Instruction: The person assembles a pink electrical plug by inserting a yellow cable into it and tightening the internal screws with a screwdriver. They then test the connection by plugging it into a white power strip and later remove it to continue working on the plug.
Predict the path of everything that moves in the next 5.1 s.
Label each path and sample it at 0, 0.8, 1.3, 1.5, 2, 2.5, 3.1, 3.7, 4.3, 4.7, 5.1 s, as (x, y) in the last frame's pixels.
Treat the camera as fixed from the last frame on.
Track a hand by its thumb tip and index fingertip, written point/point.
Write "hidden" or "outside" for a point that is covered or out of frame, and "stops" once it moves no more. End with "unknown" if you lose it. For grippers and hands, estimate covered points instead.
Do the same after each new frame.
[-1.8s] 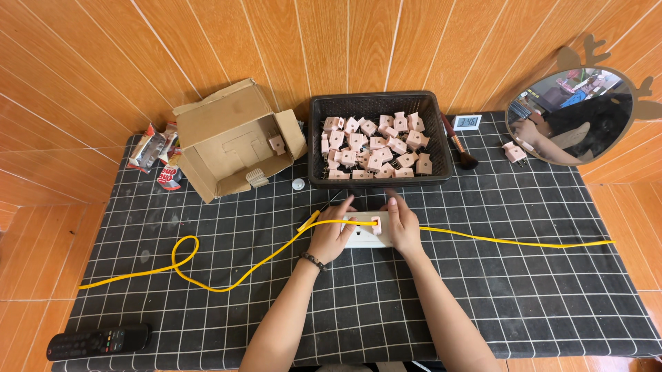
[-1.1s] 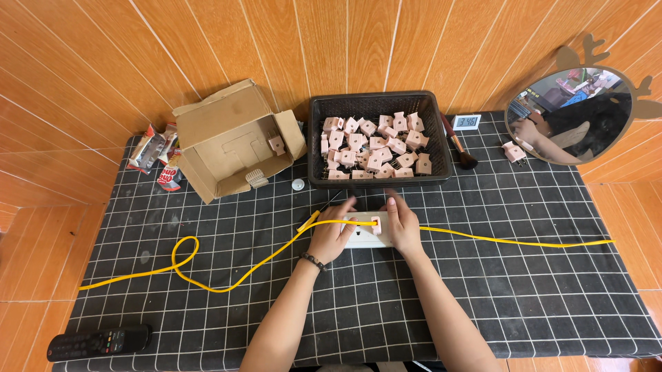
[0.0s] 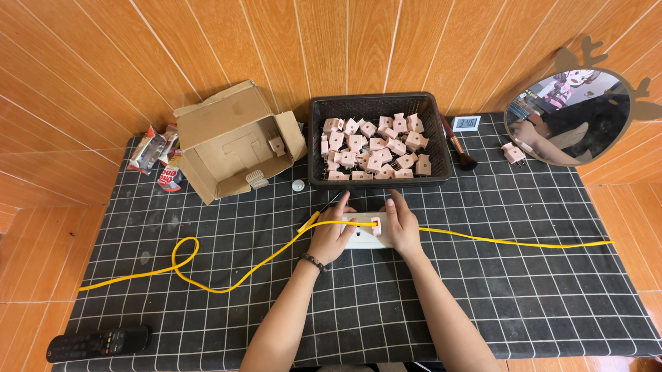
white power strip: (366, 232) (366, 232) (366, 232) (366, 232) (366, 232) (366, 232) (366, 232) (380, 239) (491, 223) (502, 225) (502, 225)
pink plug body: (376, 226) (376, 226) (376, 226) (376, 226) (376, 226) (376, 226) (376, 226) (378, 235) (369, 218) (376, 220) (371, 213)
left hand: (354, 220)/(350, 195) (356, 221)/(349, 194) (357, 220)/(353, 198) (358, 224)/(357, 208) (357, 223)/(357, 205) (358, 223)/(359, 208) (358, 222)/(356, 201) (379, 242)/(378, 229) (367, 229)/(364, 211) (363, 229)/(368, 217) (361, 227)/(365, 222)
right hand: (391, 201)/(390, 191) (391, 201)/(391, 191) (388, 199)/(375, 208) (387, 205)/(386, 211) (519, 216)/(470, 225) (393, 213)/(377, 209) (388, 203)/(376, 209) (381, 211)/(380, 221) (511, 212)/(514, 220) (448, 208)/(442, 204) (376, 203)/(369, 210)

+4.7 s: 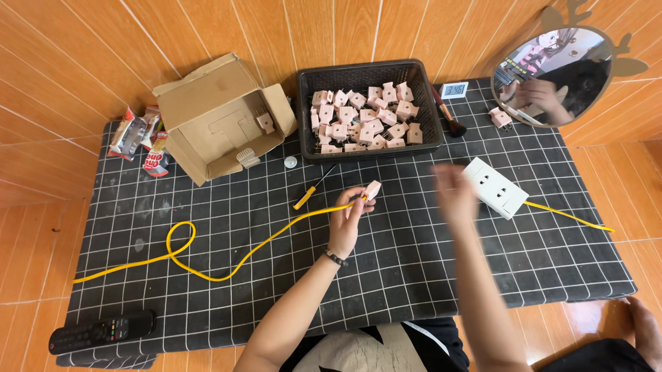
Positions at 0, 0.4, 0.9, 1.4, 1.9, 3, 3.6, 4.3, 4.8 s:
yellow cable: (218, 279) (219, 280) (232, 264) (240, 261) stops
yellow-handled screwdriver: (311, 190) (311, 190) (326, 177) (326, 189) (338, 190) (350, 195) (348, 195) stops
pink plug body: (372, 190) (367, 184) (383, 178) stops
left hand: (360, 200)/(364, 188) (358, 198)/(361, 193) (336, 191)/(340, 192) (323, 189)/(326, 183) (340, 193)/(337, 184) (348, 197)/(350, 192) (341, 194)/(346, 188) (336, 189)/(342, 194) (336, 191)/(340, 182)
right hand: (441, 175)/(435, 171) (371, 174)/(364, 182) (395, 167)/(374, 164) (398, 166)/(376, 164) (397, 165)/(377, 163) (396, 165)/(376, 164) (384, 173)/(385, 169) stops

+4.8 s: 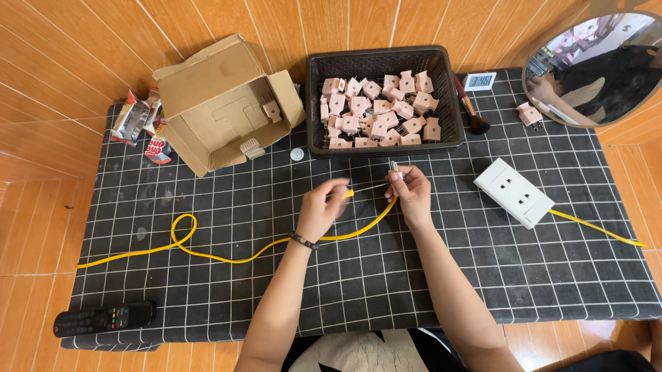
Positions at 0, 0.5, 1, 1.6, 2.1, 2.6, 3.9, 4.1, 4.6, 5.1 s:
yellow-handled screwdriver: (352, 192) (351, 190) (352, 189) (351, 192) (351, 189) (349, 192) (351, 192) (350, 190) (351, 190) (369, 220)
pink plug cover half: hidden hidden hidden hidden hidden hidden (394, 178) (392, 181) (381, 178) (374, 179)
left hand: (343, 190)/(348, 180) (346, 195)/(345, 169) (345, 189)/(344, 175) (351, 193)/(345, 173) (346, 193)/(345, 173) (336, 183)/(341, 181) (343, 186)/(346, 192) (341, 185)/(344, 188) (343, 186)/(345, 188) (375, 224)/(372, 212)

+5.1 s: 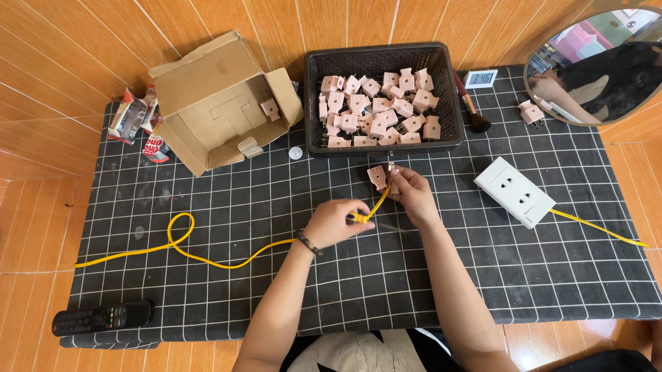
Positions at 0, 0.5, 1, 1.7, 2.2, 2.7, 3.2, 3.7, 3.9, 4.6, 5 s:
pink plug body: (394, 182) (388, 180) (392, 179) (423, 175) (429, 173) stops
pink plug cover half: (378, 178) (378, 178) (378, 178) (378, 178) (378, 178) (378, 178) (365, 180) (399, 171) (407, 171) (420, 166) (420, 166)
left hand: (373, 224)/(370, 211) (365, 225)/(364, 213) (364, 217)/(361, 209) stops
right hand: (393, 170)/(388, 168) (386, 174)/(385, 167) (389, 169)/(390, 165) (425, 165)/(431, 164) (408, 180)/(411, 179) (400, 174)/(403, 174) (363, 195)/(382, 182) (397, 180)/(412, 180) (407, 175)/(421, 181) (395, 181)/(396, 174) (388, 181)/(387, 176)

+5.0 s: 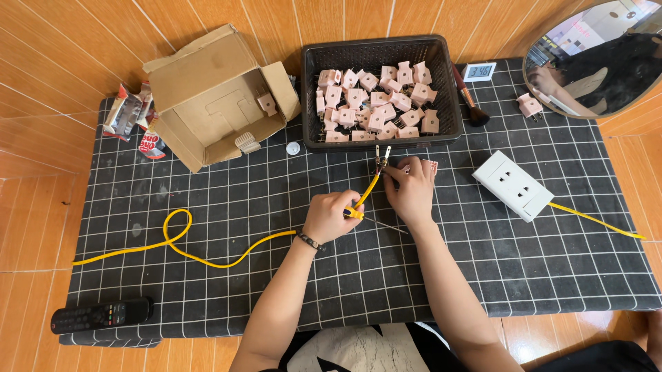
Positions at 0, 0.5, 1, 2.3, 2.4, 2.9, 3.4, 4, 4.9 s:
yellow-handled screwdriver: (362, 215) (362, 215) (363, 217) (347, 183) stops
metal plug prongs: (383, 155) (382, 155) (386, 159) (389, 165) (389, 166) stops
left hand: (362, 208)/(359, 202) (361, 209)/(359, 202) (363, 210)/(361, 204) (344, 189)/(347, 178) (344, 188)/(346, 178) (341, 186)/(344, 178) stops
right hand: (387, 176)/(386, 171) (380, 182)/(382, 177) (414, 169)/(413, 166) (399, 167)/(398, 159) (399, 166)/(397, 158) (400, 167)/(396, 158) (395, 169)/(393, 162) (395, 169)/(394, 163) (390, 170)/(390, 166)

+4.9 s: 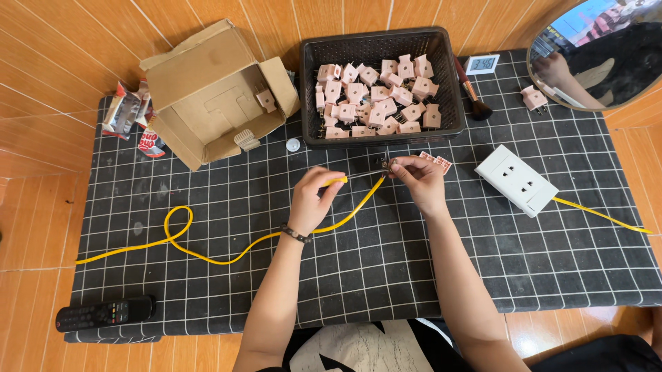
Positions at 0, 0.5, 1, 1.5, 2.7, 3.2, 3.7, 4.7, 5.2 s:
yellow-handled screwdriver: (345, 179) (344, 185) (351, 194) (361, 203) (362, 208) (352, 190) (342, 186) stops
metal plug prongs: (387, 165) (385, 165) (384, 165) (383, 164) (389, 177) (392, 181) (391, 181) (386, 178) (386, 178)
left hand: (340, 179)/(344, 173) (337, 179)/(341, 183) (361, 194)/(352, 194) (364, 208)/(361, 198) (362, 213)/(363, 202) (353, 196)/(354, 184) (342, 190)/(344, 181) (337, 186)/(340, 174) (331, 178)/(338, 179)

